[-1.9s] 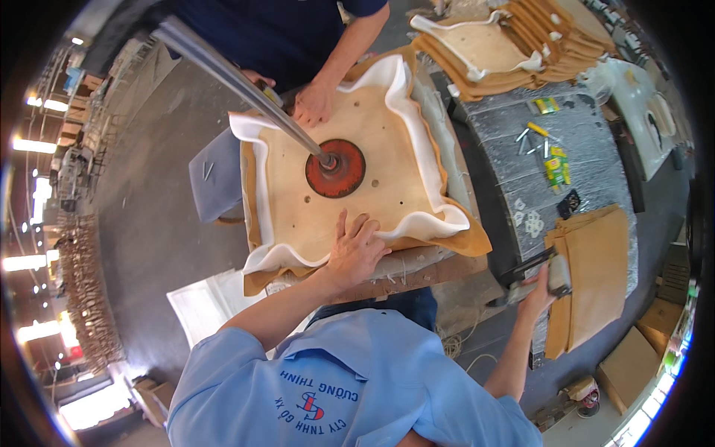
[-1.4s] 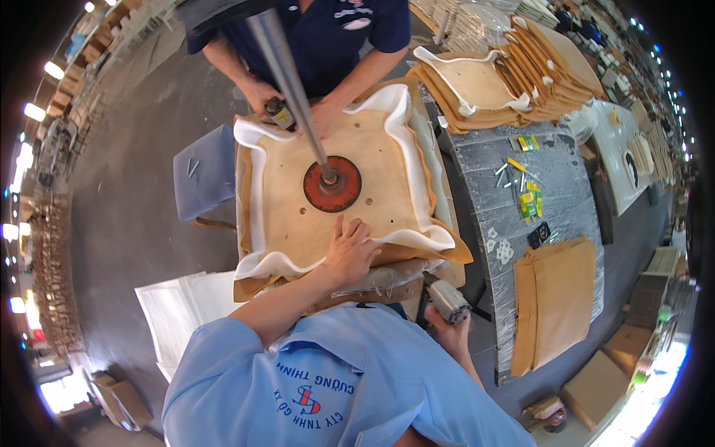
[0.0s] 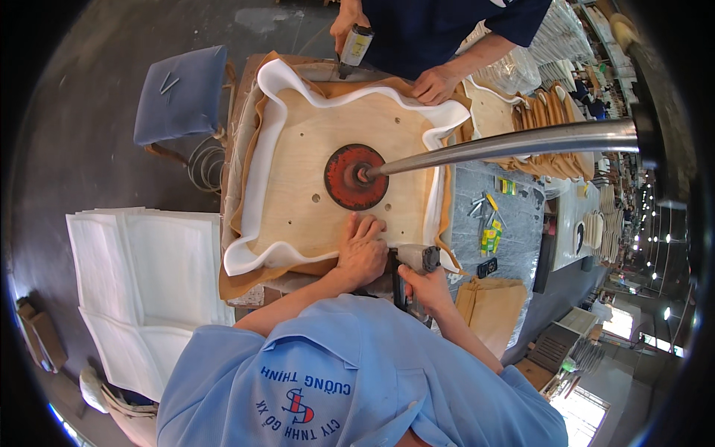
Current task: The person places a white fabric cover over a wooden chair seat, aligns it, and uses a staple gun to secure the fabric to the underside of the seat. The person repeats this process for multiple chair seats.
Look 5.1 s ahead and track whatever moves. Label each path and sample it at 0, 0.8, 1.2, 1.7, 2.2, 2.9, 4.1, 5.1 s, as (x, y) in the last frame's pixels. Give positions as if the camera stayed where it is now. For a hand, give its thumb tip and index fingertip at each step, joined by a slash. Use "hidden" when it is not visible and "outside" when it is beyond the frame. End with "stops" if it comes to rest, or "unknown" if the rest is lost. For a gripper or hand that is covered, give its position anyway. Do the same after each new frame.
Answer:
grey pneumatic staple gun: (413, 264) (416, 261) (412, 255) (412, 253) (378, 282) (350, 278) (419, 268) (416, 256)
left hand: (386, 254)/(381, 252) (387, 254)/(383, 246) (301, 281)/(295, 270) (318, 273)/(308, 268) (322, 255)/(313, 256) (327, 259)/(322, 259) (383, 256)/(379, 237) (389, 250)/(385, 244)
right hand: (399, 268)/(402, 267) (396, 259)/(402, 263) (394, 256)/(402, 257) (393, 254)/(403, 255) (360, 282)/(365, 285) (330, 281)/(338, 283) (404, 267)/(405, 269) (400, 259)/(407, 261)

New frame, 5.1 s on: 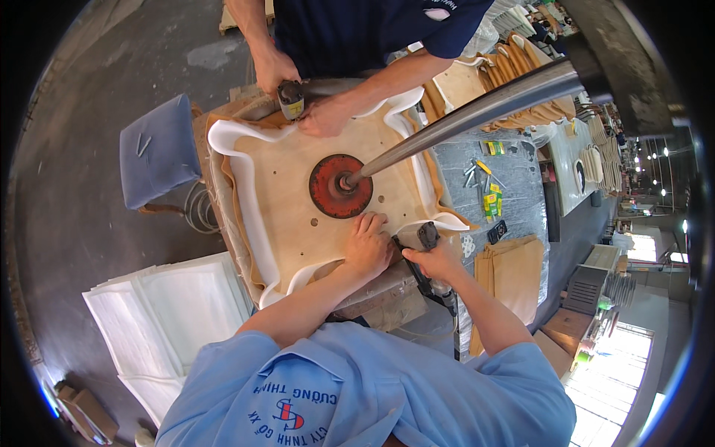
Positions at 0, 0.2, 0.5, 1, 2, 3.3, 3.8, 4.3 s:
grey pneumatic staple gun: (419, 245) (421, 247) (414, 247) (408, 254) (407, 254) (403, 267) (396, 267) (393, 272)
left hand: (391, 246)/(386, 242) (388, 248)/(383, 246) (387, 249)/(382, 246) (382, 252)/(380, 247) (373, 260)/(365, 254) (367, 267)/(358, 257) (367, 259)/(361, 255) (360, 260)/(357, 254)
right hand: (404, 252)/(412, 252) (406, 254)/(412, 253) (399, 258)/(407, 257) (394, 262)/(401, 261) (392, 263)/(401, 265) (388, 276)/(393, 274) (381, 278)/(391, 280) (377, 279)/(385, 280)

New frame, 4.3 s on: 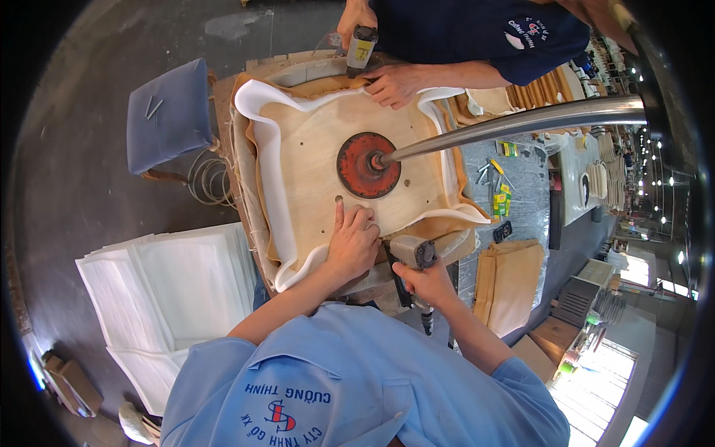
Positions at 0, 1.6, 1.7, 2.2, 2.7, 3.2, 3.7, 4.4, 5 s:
grey pneumatic staple gun: (411, 258) (398, 264) (396, 259) (396, 261) (407, 281) (396, 275) (440, 245) (439, 228) (470, 276)
left hand: (378, 244)/(375, 237) (368, 242)/(367, 239) (367, 238)/(367, 235) (364, 254)/(362, 212) (356, 278)/(358, 246) (324, 314)/(325, 290) (298, 282)/(281, 242) (305, 296)/(289, 254) (329, 326)/(336, 288)
right hand: (395, 264)/(402, 266) (382, 270)/(390, 276) (379, 263)/(386, 270) (378, 267)/(382, 267) (388, 286)/(399, 271) (379, 277)/(393, 259) (422, 240)/(423, 240) (419, 229)/(423, 233) (457, 272)/(459, 265)

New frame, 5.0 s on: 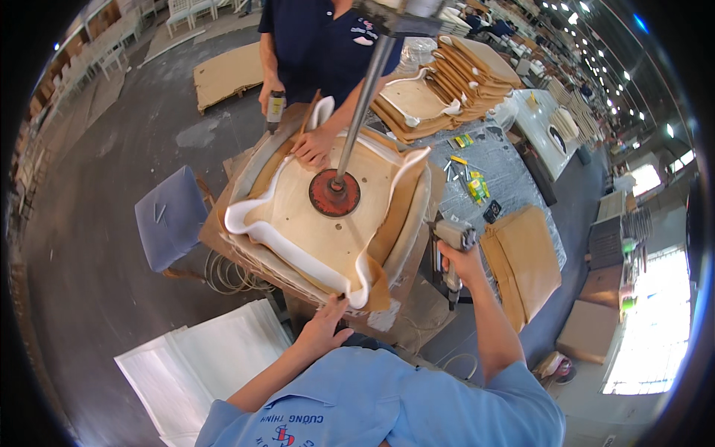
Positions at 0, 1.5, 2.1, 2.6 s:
grey pneumatic staple gun: (452, 241) (417, 267) (414, 254) (412, 253)
left hand: (351, 333)/(345, 298) (386, 259)/(379, 261) (390, 257)/(387, 259) (377, 268)/(372, 265)
right hand: (438, 242)/(439, 238) (404, 273)/(407, 275) (400, 258)/(403, 261) (396, 258)/(403, 262)

